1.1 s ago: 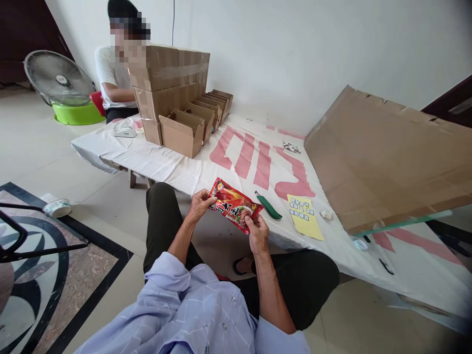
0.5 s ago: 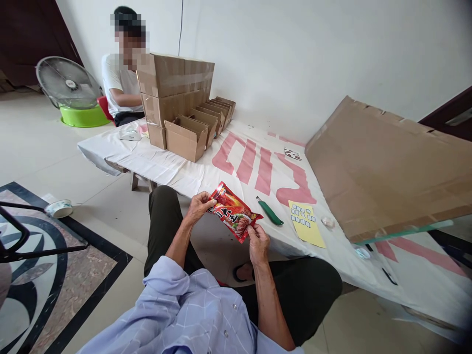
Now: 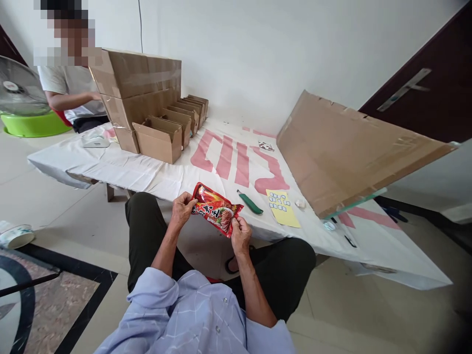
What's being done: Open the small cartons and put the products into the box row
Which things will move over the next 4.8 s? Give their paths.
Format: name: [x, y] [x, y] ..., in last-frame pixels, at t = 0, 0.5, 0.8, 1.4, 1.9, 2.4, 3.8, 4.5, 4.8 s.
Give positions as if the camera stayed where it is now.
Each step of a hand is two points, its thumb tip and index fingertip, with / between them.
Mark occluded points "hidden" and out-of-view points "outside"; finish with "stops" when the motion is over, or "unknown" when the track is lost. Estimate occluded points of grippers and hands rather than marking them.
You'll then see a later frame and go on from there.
red snack packet: [216, 208] [219, 210] [216, 209] [216, 204] [219, 207] [218, 208] [215, 187] [219, 188] [219, 188]
left hand: [200, 200]/[191, 204] [203, 198]/[197, 205] [201, 198]/[194, 204] [199, 195]/[195, 199] [205, 197]/[202, 201] [202, 196]/[200, 200] [197, 179]/[197, 180] [180, 161]/[163, 151] [173, 163]/[154, 152]
right hand: [234, 217]/[230, 220] [237, 217]/[233, 218] [236, 217]/[232, 219] [229, 217]/[225, 219] [230, 217]/[228, 215] [228, 219]/[226, 218] [229, 192]/[231, 200] stops

